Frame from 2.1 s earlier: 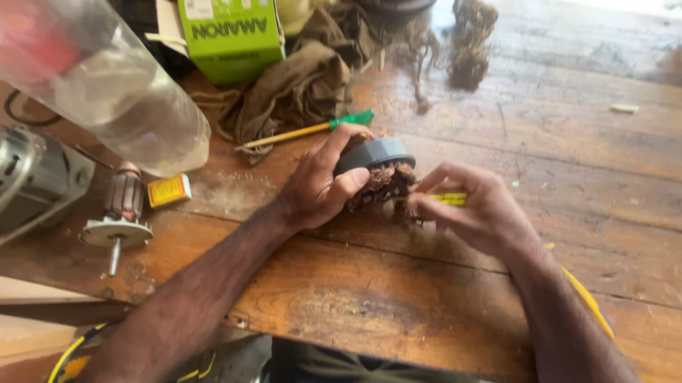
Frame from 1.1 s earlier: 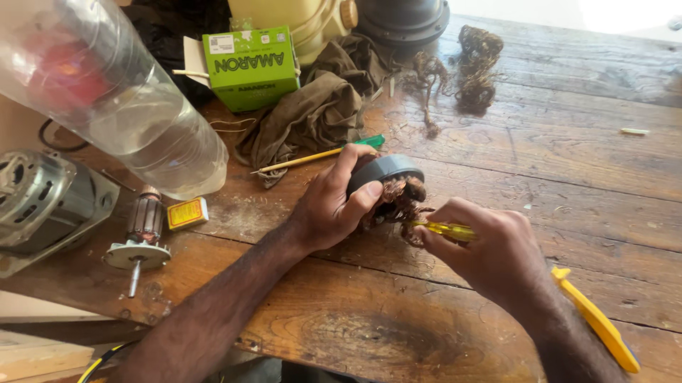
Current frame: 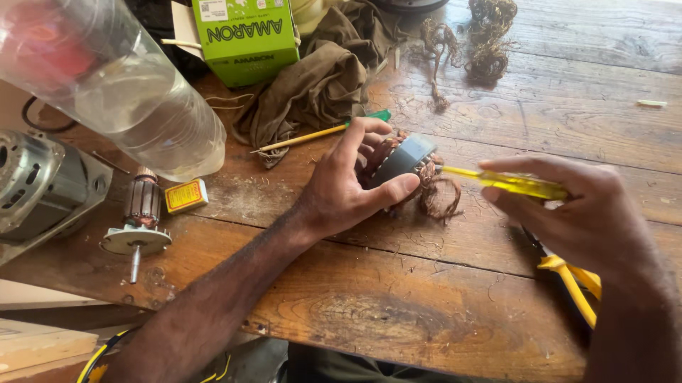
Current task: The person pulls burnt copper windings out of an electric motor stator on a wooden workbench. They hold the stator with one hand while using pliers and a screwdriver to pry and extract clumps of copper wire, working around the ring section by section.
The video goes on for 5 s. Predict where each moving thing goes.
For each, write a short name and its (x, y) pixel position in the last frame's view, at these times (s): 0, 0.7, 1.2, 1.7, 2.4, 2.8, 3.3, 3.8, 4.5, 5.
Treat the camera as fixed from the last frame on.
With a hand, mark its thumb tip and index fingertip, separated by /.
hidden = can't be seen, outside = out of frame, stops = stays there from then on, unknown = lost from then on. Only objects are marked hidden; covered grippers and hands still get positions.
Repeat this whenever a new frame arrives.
grey motor stator with copper windings: (403, 167) (393, 163) (387, 157) (391, 154) (406, 162) (407, 167) (411, 172) (412, 179) (421, 184) (408, 173)
yellow-handled screwdriver: (503, 182) (450, 225) (449, 218) (422, 198) (436, 219) (417, 216) (411, 218) (411, 223) (409, 224) (458, 215)
left hand: (409, 184)/(387, 130) (401, 169)/(384, 122) (383, 145)/(377, 115) (386, 140)/(382, 118) (404, 173)/(405, 123) (408, 183)/(409, 128) (410, 191)/(415, 133) (410, 199)/(418, 139) (419, 203)/(427, 141) (402, 191)/(412, 133)
right hand: (499, 202)/(493, 184) (435, 239)/(424, 206) (431, 230)/(420, 192) (434, 230)/(425, 193) (433, 220)/(424, 198) (416, 218)/(418, 200) (410, 221)/(420, 208) (405, 227)/(423, 208) (413, 227)/(433, 212) (434, 216)/(439, 211)

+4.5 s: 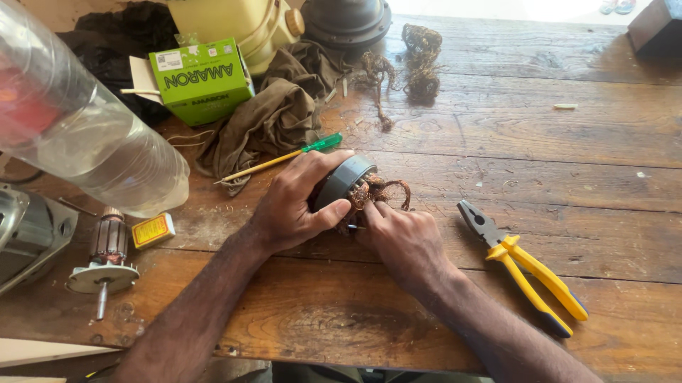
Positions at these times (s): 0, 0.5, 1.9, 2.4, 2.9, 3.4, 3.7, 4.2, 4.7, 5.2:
grey motor stator with copper windings: (348, 188) (339, 181) (341, 188) (332, 180) (339, 172) stops
yellow-handled screwdriver: (356, 228) (391, 213) (393, 160) (405, 154) (346, 245) (353, 266) (358, 243) (379, 219) (371, 225) (330, 280)
left hand: (348, 204)/(349, 152) (334, 196)/(340, 147) (323, 178)/(328, 152) (345, 201)/(326, 144) (346, 194)/(329, 134) (344, 186)/(332, 135) (352, 191)/(340, 131) (336, 207)/(336, 128) (333, 208)/(338, 132) (346, 192)/(338, 131)
right hand: (360, 230)/(376, 214) (371, 217)/(375, 212) (400, 176)/(392, 168) (403, 167)/(406, 159) (330, 255)/(342, 191) (340, 278)/(339, 217) (351, 250)/(346, 224) (368, 229)/(356, 188) (357, 231)/(365, 189) (327, 293)/(325, 253)

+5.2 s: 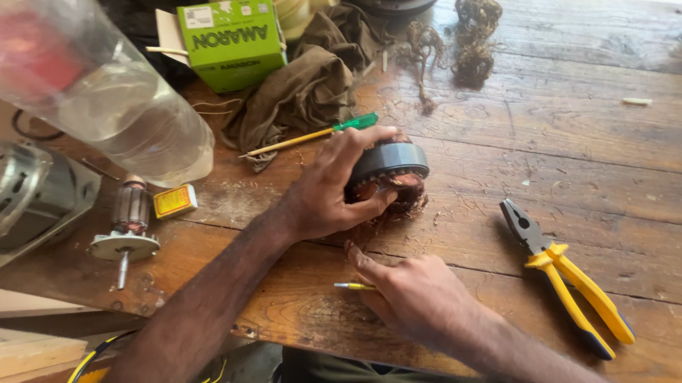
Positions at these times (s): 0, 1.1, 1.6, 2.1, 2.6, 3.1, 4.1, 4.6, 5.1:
grey motor stator with copper windings: (389, 173) (385, 158) (392, 162) (399, 163) (399, 172) (397, 163) (395, 161) (394, 162) (386, 168)
yellow-handled screwdriver: (360, 286) (414, 209) (399, 204) (398, 207) (417, 235) (414, 222) (392, 194) (390, 195) (460, 195)
left hand: (390, 199)/(389, 131) (378, 209)/(386, 115) (392, 218)/(383, 178) (376, 198)/(364, 185) (392, 212)/(400, 174) (394, 201)/(373, 184) (390, 202)/(370, 189) (385, 203)/(366, 185) (369, 205)/(347, 205)
right hand: (357, 300)/(355, 256) (407, 216)/(408, 200) (409, 214)/(406, 214) (404, 225)/(407, 215) (404, 233)/(405, 221) (407, 231)/(412, 214) (409, 225)/(401, 202) (408, 222)/(397, 203) (484, 176)/(479, 183)

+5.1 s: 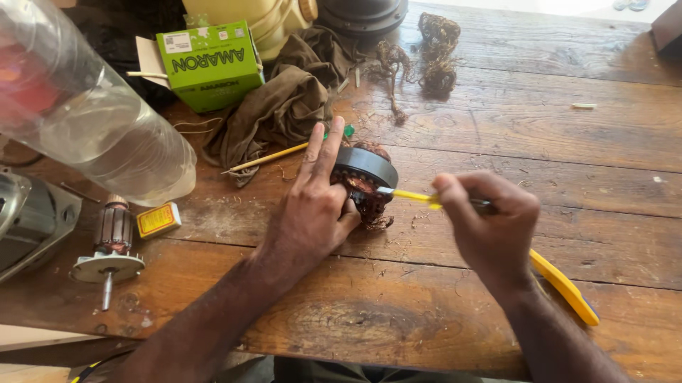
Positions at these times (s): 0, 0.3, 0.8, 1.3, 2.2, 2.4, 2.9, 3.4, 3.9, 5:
grey motor stator with copper windings: (363, 179) (362, 179) (368, 187) (377, 178) (372, 173) (371, 174) (359, 182) (362, 161) (360, 173) (354, 164)
yellow-handled screwdriver: (428, 199) (421, 199) (432, 202) (463, 176) (409, 181) (407, 183) (399, 196) (444, 181) (410, 215) (380, 233)
left hand: (351, 213)/(332, 213) (346, 201)/(329, 206) (339, 190)/(329, 197) (359, 184)/(346, 187) (340, 169)/(357, 143) (334, 169)/(355, 143) (338, 154)/(339, 150) (371, 183)/(346, 123) (356, 202)/(349, 124) (345, 171)/(343, 150)
right hand: (446, 181)/(443, 187) (438, 179)/(430, 184) (448, 183)/(438, 190) (481, 168)/(460, 161) (400, 194)/(392, 179) (397, 194)/(388, 180) (394, 212)/(380, 200) (429, 187)/(428, 184) (400, 220)/(400, 208) (362, 220)/(361, 179)

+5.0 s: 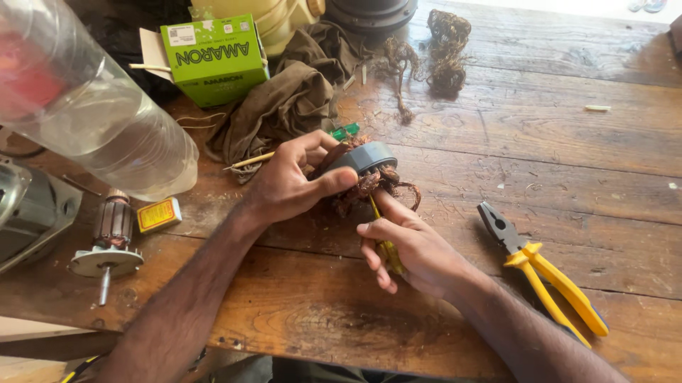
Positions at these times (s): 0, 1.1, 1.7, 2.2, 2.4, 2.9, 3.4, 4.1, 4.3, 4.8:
grey motor stator with copper windings: (359, 168) (367, 177) (351, 183) (350, 180) (351, 179) (351, 179) (351, 176) (346, 169) stops
yellow-handled screwdriver: (385, 239) (392, 226) (382, 218) (374, 212) (371, 208) (371, 203) hidden hidden hidden hidden
left hand: (350, 176)/(349, 153) (348, 163)/(354, 186) (334, 174)/(339, 163) (354, 219)/(333, 162) (354, 218)/(333, 160) (353, 218)/(341, 158) (350, 222)/(341, 170) (343, 214)/(339, 175) (341, 213)/(335, 173) (334, 219)/(332, 173)
right hand: (367, 226)/(366, 183) (381, 224)/(380, 213) (352, 200)/(351, 210) (365, 210)/(362, 208) (366, 206)/(359, 207) (364, 203)/(358, 198) (362, 216)/(369, 205) (361, 201)/(367, 195) (361, 206)/(364, 196) (379, 208)/(385, 200)

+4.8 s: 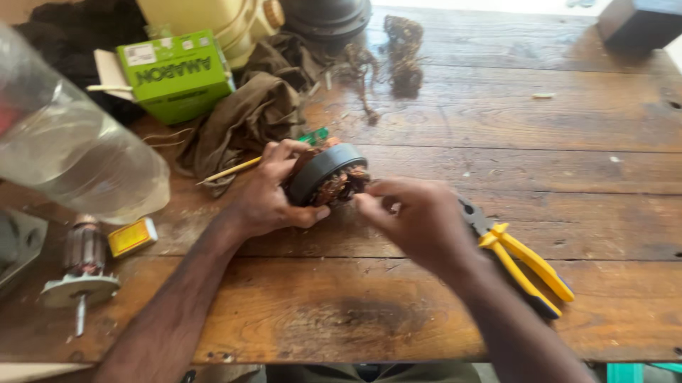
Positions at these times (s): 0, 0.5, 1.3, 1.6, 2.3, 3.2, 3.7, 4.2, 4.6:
grey motor stator with copper windings: (328, 174) (328, 175) (323, 180) (320, 180) (317, 179) (314, 177) (321, 176) (325, 171) (339, 155)
yellow-handled screwdriver: hidden (414, 188) (414, 188) (414, 188) (414, 188) (414, 188) (414, 188) (411, 175) (428, 163)
yellow-handled pliers: (499, 240) (499, 240) (479, 247) (370, 266) (358, 233) (362, 231) (494, 208) (486, 191) (486, 191)
left hand: (323, 219)/(316, 177) (321, 223)/(317, 175) (314, 223)/(311, 180) (310, 223)/(311, 174) (308, 221)/(307, 174) (309, 220)/(308, 176) (312, 220)/(313, 173) (319, 210)/(311, 152) (338, 197)/(324, 122)
right hand: (364, 205)/(368, 197) (451, 244)/(476, 206) (501, 293)/(469, 298) (391, 332)/(361, 304) (377, 273)/(367, 266) (369, 281)/(385, 264) (492, 248)/(509, 227) (403, 190)/(412, 172) (419, 155)/(410, 142)

